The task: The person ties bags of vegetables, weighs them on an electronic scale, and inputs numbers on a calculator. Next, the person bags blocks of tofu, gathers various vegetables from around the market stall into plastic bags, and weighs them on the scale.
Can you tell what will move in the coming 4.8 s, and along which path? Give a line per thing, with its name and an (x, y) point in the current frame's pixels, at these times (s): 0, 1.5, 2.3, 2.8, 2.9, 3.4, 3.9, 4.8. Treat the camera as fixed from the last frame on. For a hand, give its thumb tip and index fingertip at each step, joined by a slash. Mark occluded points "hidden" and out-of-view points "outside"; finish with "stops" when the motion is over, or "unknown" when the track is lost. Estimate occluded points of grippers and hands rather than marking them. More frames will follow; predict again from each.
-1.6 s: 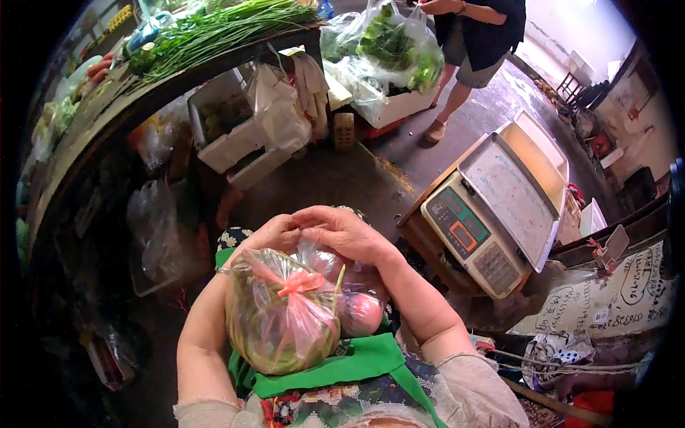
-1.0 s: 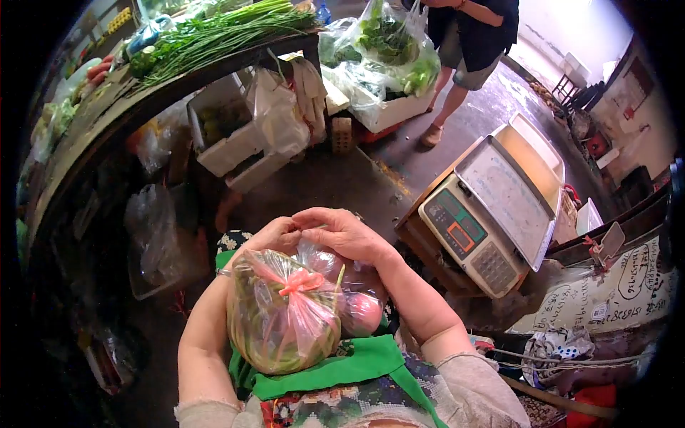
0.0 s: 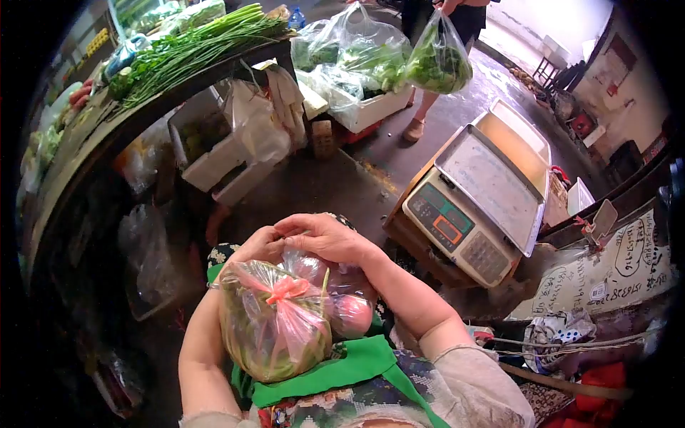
clear bag of leafy greens: (439, 59) (433, 86) (488, 112) (501, 185) (501, 179) (503, 171) stops
left hand: (294, 239)/(304, 236) (295, 238)/(298, 240) (296, 238)/(301, 240) (304, 240)/(307, 242) stops
right hand: (290, 242)/(277, 230) (439, 34)/(490, 37) (525, 111)/(531, 122) (520, 187)/(521, 184) (511, 177)/(514, 181) (514, 206)/(542, 189) (472, 275)/(480, 259) (474, 270)/(482, 247)

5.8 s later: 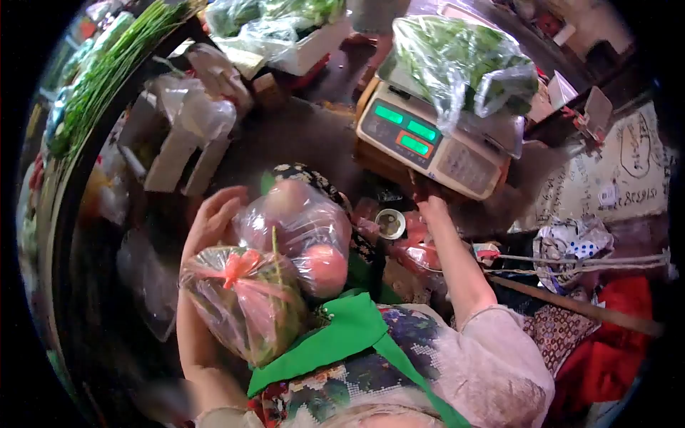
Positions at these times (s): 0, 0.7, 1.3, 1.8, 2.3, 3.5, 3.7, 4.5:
desktop calculator: hidden (325, 178) (253, 144) (251, 141) (250, 138) (236, 145) (240, 147) (274, 166)
left hand: (238, 197)/(246, 190) (222, 183)/(246, 182) (223, 213)/(232, 184) (224, 218)/(235, 179) (225, 215)/(221, 155) (223, 208)/(215, 153) (229, 212)/(224, 156) (222, 206)/(236, 167)
right hand: (425, 178)/(420, 175) (382, 212)/(364, 214) (323, 155)/(310, 158) (317, 150)/(300, 152) (329, 143)/(318, 139) (279, 212)/(281, 183) (263, 206)/(265, 168) (348, 158)/(340, 136)

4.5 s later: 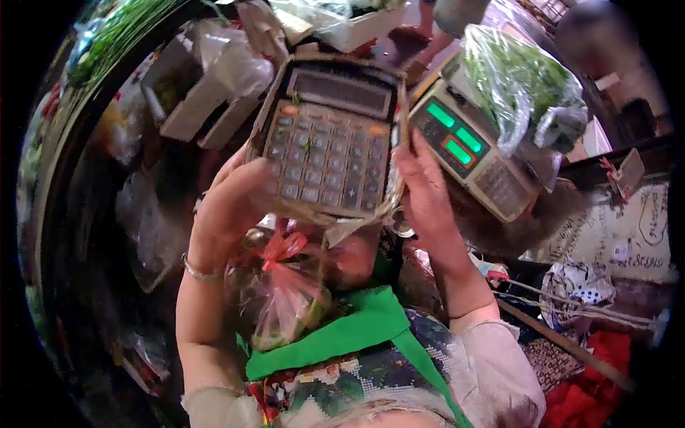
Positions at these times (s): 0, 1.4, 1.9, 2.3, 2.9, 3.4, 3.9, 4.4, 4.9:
pink tied bag of long beans: (277, 289) (253, 287) (220, 311) (182, 139) (231, 112) (117, 181) (48, 120) (49, 110) hidden
clear bag of fruit: (345, 255) (310, 221) (314, 236) (290, 220) (249, 149) (219, 52) hidden (86, 51) (101, 38)
left hand: (263, 171)/(285, 130) (195, 267)/(212, 242) (195, 329)/(191, 290) (166, 181)/(174, 165) (205, 125)/(208, 121) (98, 198)/(105, 197) (42, 142)/(43, 146) (48, 124)/(46, 135) (146, 3)/(151, 4)
right hand: (411, 152)/(400, 126) (329, 229)/(306, 179) (271, 241)/(262, 235) (289, 189)/(283, 183) (239, 120)/(231, 118) (193, 8)/(197, 2) unknown

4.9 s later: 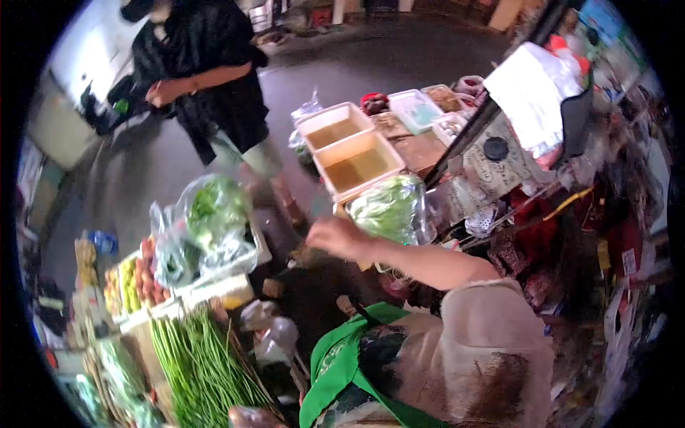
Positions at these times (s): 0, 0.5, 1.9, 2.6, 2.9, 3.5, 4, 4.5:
small clear plastic bag: (530, 96) (530, 90) (207, 107) (173, 100) (141, 116) (94, 154) (67, 203) (53, 238)
left hand: (289, 389)/(274, 388) (262, 335)/(259, 327) (217, 112)/(222, 110) (176, 105)/(174, 108) (143, 119)/(142, 123) (95, 160)/(95, 160) (66, 206)/(67, 206) (57, 243)/(58, 243)
right hand: (311, 244)/(312, 242) (536, 105)/(543, 90) (226, 112)/(223, 111) (180, 101)/(182, 103) (151, 118)/(151, 121) (102, 155)/(105, 156) (75, 201)/(76, 200) (56, 237)/(57, 235)

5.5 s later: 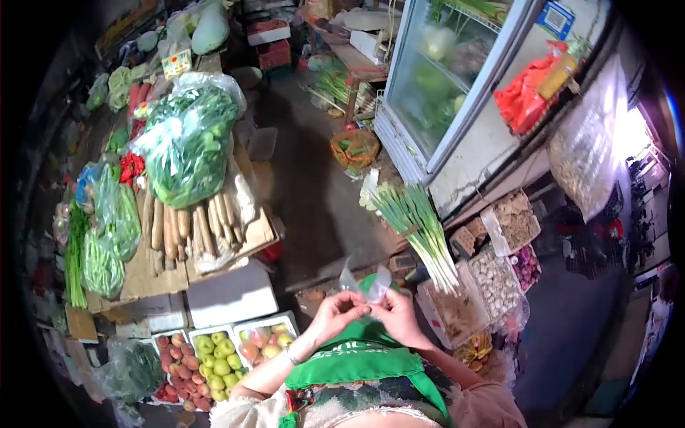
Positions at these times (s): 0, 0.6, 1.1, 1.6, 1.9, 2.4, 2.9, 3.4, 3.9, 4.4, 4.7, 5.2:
small clear plastic bag: (365, 287) (360, 107) (307, 38) (315, 17) (334, 12) (362, 7) (352, 9) (366, 7) (370, 12) (375, 29) stops
translucent plastic cover sheet: hidden (367, 18) (367, 18) (367, 18) (367, 18) (367, 18) (358, 23) (352, 18) (352, 16) (352, 21) stops
left hand: (364, 310)/(366, 305) (359, 104)/(362, 109) (271, 42)/(272, 44) (322, 27)/(324, 29) (335, 20)/(338, 22) (348, 5)/(350, 4) (351, 20)/(354, 21) (349, 13)/(353, 16) (343, 14)/(350, 14) (343, 19)/(346, 20) stops
right hand: (370, 308)/(374, 301) (370, 114)/(373, 114) (341, 32)/(338, 29) (310, 4)/(307, 8) outside/(327, 3) outside/(375, 10) (356, 2)/(364, 14) (364, 6)/(369, 9) (374, 10)/(378, 11) (374, 26)/(380, 29) stops

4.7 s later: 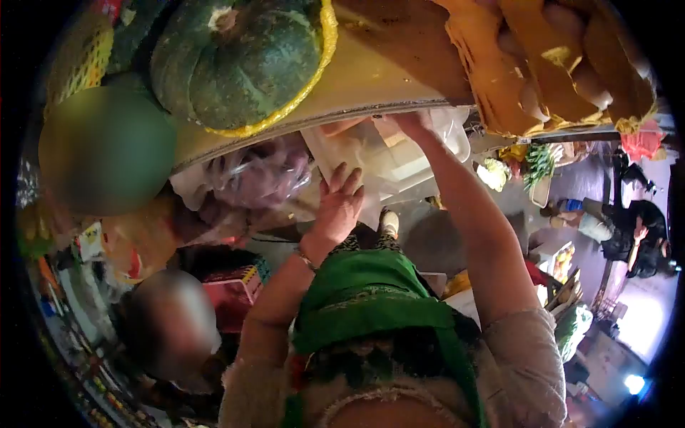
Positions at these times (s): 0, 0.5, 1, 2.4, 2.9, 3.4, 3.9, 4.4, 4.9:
small clear plastic bag: (428, 124) (428, 128) (423, 129) (422, 131) (397, 129) (399, 135) (400, 138) (435, 140) (425, 174)
thin red plastic bag: (340, 126) (340, 126) (340, 126) (340, 126) (340, 126) (340, 126) (334, 135) (343, 132) (354, 150)
left hand: (358, 203)/(359, 192) (356, 206)/(357, 193) (357, 206)/(358, 192) (354, 203)/(357, 192) (357, 203)/(357, 193) (353, 216)/(366, 193) (318, 111)/(318, 105) (335, 119)/(326, 107) (322, 151)/(326, 131)
right hand: (382, 110)/(390, 99) (385, 115)/(393, 105) (381, 114)/(408, 101) (412, 96)/(412, 86) (369, 90)/(369, 78) (389, 73)/(389, 61) (411, 77)/(397, 66) (451, 85)/(420, 80) (399, 170)/(392, 151)

